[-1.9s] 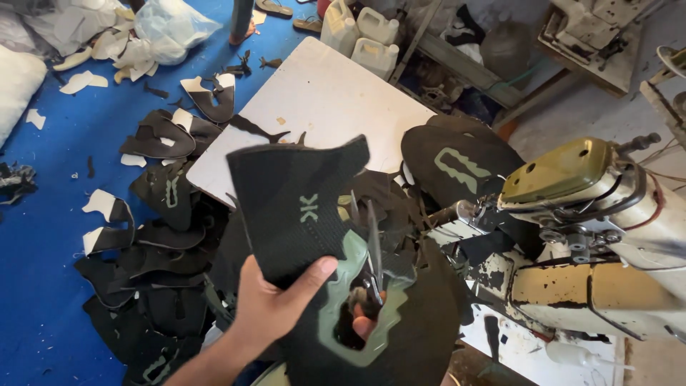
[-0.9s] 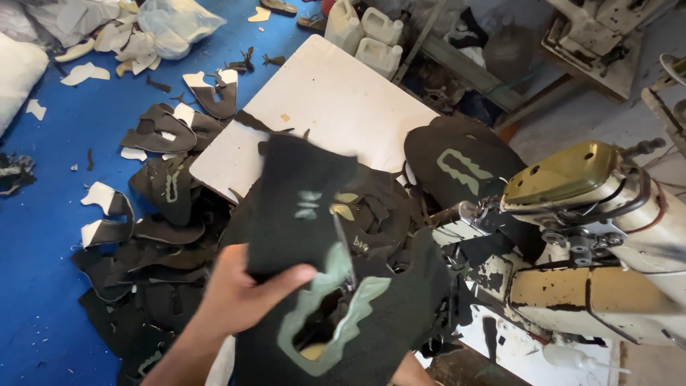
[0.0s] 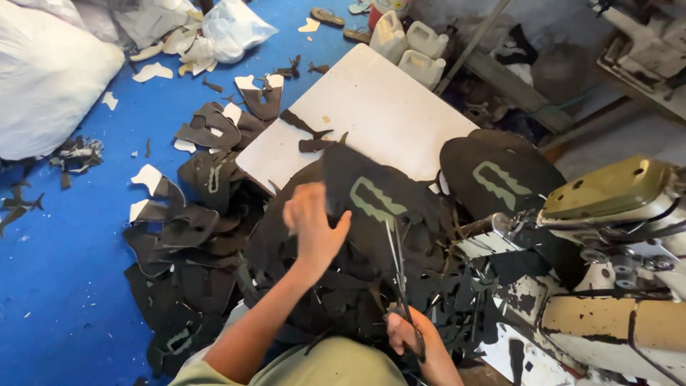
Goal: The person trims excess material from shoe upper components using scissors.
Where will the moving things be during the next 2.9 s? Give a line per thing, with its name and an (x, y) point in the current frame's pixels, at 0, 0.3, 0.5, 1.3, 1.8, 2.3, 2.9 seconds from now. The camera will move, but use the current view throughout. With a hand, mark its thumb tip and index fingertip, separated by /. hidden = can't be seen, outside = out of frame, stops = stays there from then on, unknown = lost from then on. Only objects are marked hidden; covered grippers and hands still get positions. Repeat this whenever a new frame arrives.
metal scissors: (401, 287) (475, 311) (483, 297) (555, 377) (470, 315) (391, 285) (390, 271)
black shoe upper with green trim: (373, 200) (420, 212) (417, 246) (463, 277) (397, 249) (291, 198) (333, 190)
left hand: (350, 213)/(316, 189) (362, 226)/(356, 185) (362, 270)/(360, 213) (350, 275)/(370, 261) (379, 308)/(384, 278) (275, 219)/(267, 186) (353, 253)/(351, 231)
right hand: (393, 316)/(396, 330) (410, 316)/(420, 312) (407, 307)/(431, 286) (452, 344)/(477, 333) (403, 321)/(418, 303) (388, 326)/(402, 330) (378, 340)/(373, 292)

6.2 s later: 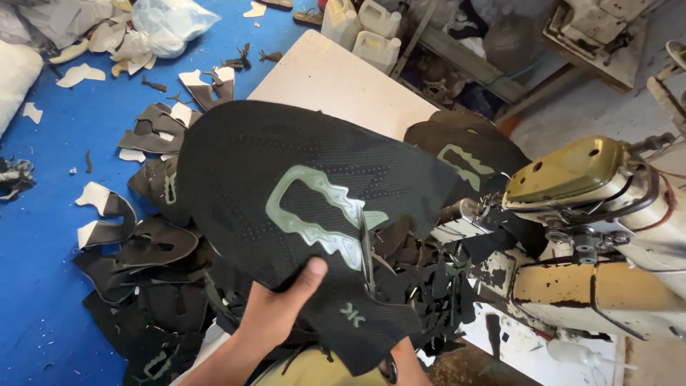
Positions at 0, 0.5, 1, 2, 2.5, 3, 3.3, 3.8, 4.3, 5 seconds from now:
black shoe upper with green trim: (309, 209) (324, 220) (330, 222) (337, 238) (341, 243) (340, 238) (338, 247) (333, 248) (338, 258) (342, 260)
left hand: (319, 266)/(323, 254) (310, 264)/(309, 240) (309, 263)/(310, 242) (306, 259)/(309, 221) (317, 272)/(319, 244) (313, 265)/(317, 238) (311, 255)/(310, 214) (302, 255)/(299, 215) (316, 270)/(320, 234) (321, 259)/(320, 228)

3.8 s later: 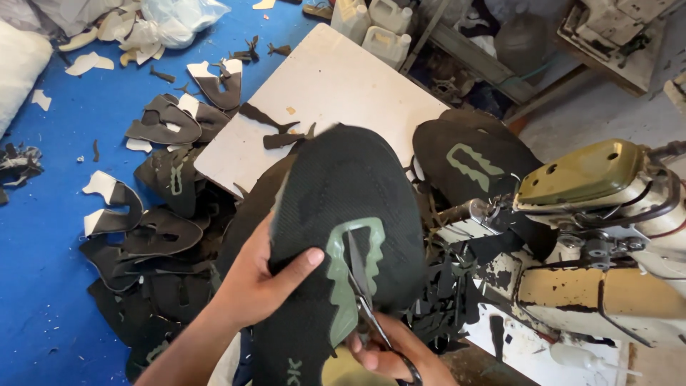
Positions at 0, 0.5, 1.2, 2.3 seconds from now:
metal scissors: (364, 302) (364, 297) (370, 300) (376, 273)
black shoe upper with green trim: (345, 244) (350, 255) (355, 258) (374, 252)
left hand: (314, 251)/(312, 210) (328, 267)/(332, 230) (333, 256)/(333, 224) (341, 242)/(338, 206)
right hand: (366, 349)/(354, 336) (360, 345)/(343, 320) (361, 343)/(351, 321) (387, 319)/(362, 278)

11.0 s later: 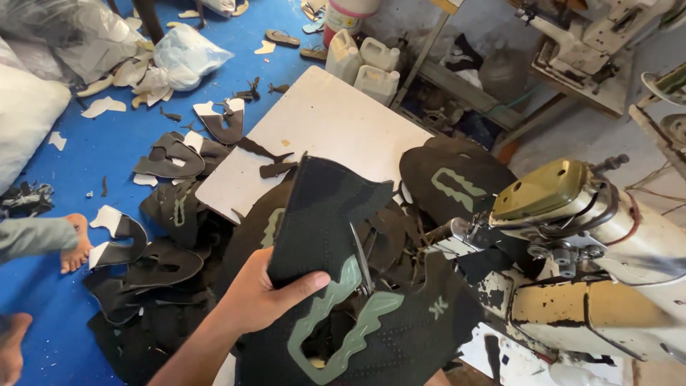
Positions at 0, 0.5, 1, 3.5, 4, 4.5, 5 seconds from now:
metal scissors: hidden (354, 311) (376, 303) (366, 261) (369, 272) (372, 284) (371, 295)
black shoe upper with green trim: (345, 295) (175, 250) (170, 210) stops
black shoe upper with green trim: (263, 225) (263, 225) (281, 236) (311, 209) (315, 219) (316, 219) (315, 228)
left hand: (321, 282)/(320, 277) (135, 211)/(123, 203) (254, 248)/(227, 231) (328, 271)/(330, 255) (326, 271)/(325, 256) (321, 277)/(324, 270) (321, 286)/(321, 277)

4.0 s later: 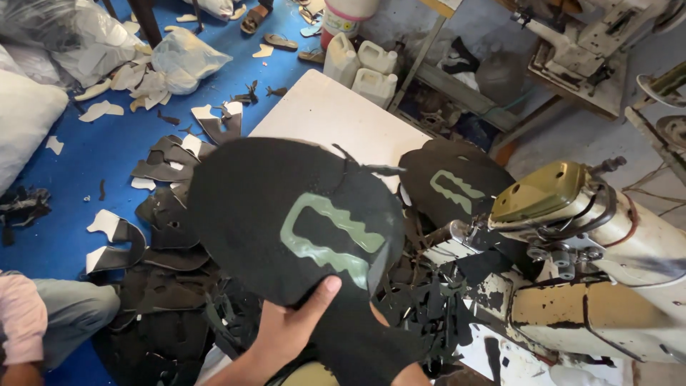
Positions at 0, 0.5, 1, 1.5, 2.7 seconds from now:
metal scissors: (369, 280) (372, 292) (372, 303) (362, 316) (369, 324)
black shoe upper with green trim: (316, 231) (318, 231) (316, 239) (324, 237) (356, 276)
left hand: (328, 281)/(325, 265) (322, 287)/(325, 279) (322, 296)/(322, 286) (305, 269)/(310, 254) (332, 299)/(340, 268)

